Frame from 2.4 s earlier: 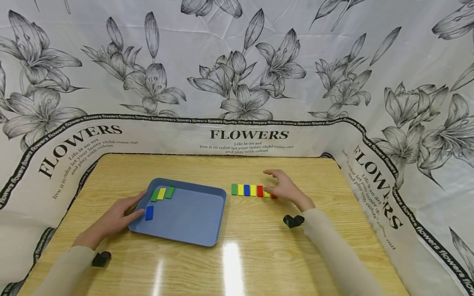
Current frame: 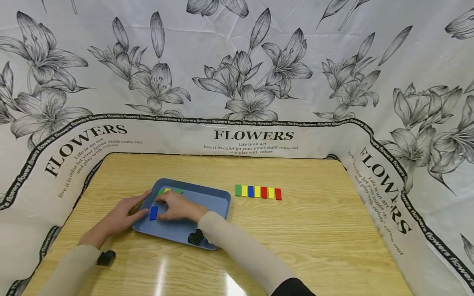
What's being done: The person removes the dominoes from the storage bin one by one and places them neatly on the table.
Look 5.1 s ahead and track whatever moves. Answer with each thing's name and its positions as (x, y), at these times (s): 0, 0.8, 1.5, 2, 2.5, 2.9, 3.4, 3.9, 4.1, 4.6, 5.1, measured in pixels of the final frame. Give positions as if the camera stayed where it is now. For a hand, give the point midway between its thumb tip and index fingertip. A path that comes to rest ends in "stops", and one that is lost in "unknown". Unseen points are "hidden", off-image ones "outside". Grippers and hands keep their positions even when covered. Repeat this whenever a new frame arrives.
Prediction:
blue domino: (153, 213) (154, 213) (170, 210) (201, 197) (236, 185) (262, 181) (282, 188) (287, 193) stops
right hand: (164, 208) (163, 212) (179, 208) (210, 196) (245, 185) (269, 182) (290, 187) (295, 192) stops

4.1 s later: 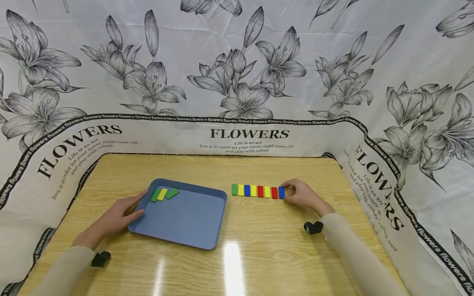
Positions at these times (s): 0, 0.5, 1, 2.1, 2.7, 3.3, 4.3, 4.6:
green domino: (172, 193) (172, 193) (172, 193) (172, 193) (172, 193) (172, 193) (177, 202) (178, 201)
right hand: (289, 192) (289, 192) (289, 192) (281, 181) (223, 176) (186, 189) (181, 201) (188, 198)

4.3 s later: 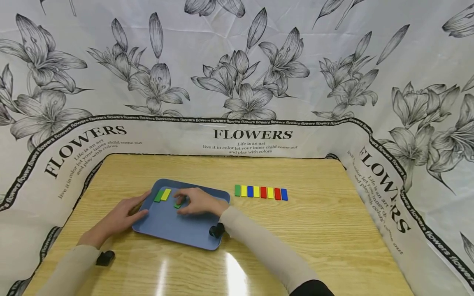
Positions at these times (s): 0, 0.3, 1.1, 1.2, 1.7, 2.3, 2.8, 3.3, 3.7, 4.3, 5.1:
green domino: (179, 203) (180, 202) (181, 202) (182, 202) (208, 193) (266, 191) (286, 195) (293, 194) stops
right hand: (183, 203) (190, 200) (186, 203) (187, 202) (214, 192) (271, 191) (291, 194) (298, 194) (297, 193) (296, 194) (300, 191)

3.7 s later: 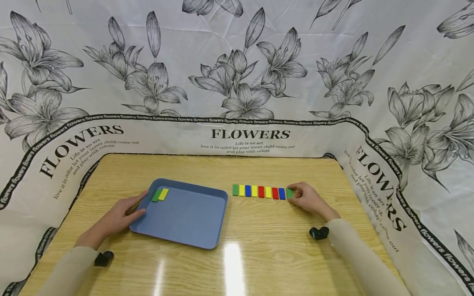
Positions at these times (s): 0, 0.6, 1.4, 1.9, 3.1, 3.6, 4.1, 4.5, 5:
right hand: (294, 193) (294, 193) (297, 190) (273, 180) (190, 188) (180, 191) (173, 195) stops

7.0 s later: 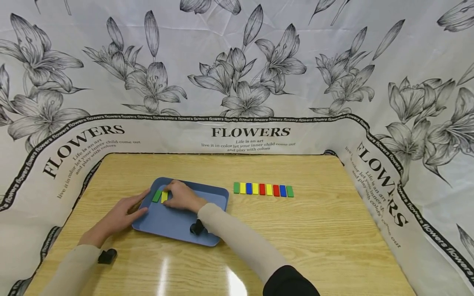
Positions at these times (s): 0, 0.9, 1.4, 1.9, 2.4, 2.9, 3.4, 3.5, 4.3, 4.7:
yellow domino: (164, 197) (176, 192) (232, 177) (269, 180) (286, 183) (296, 187) stops
right hand: (171, 196) (183, 192) (237, 177) (275, 180) (291, 184) (301, 187) stops

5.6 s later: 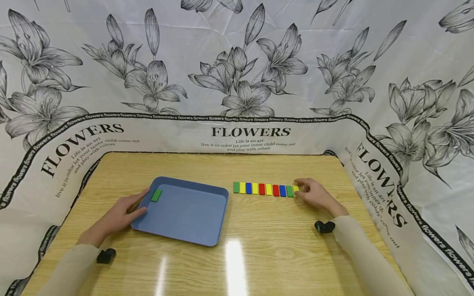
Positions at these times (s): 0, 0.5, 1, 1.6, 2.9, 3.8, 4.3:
right hand: (300, 186) (281, 174) (236, 167) (189, 177) (165, 192) (165, 194) (171, 191)

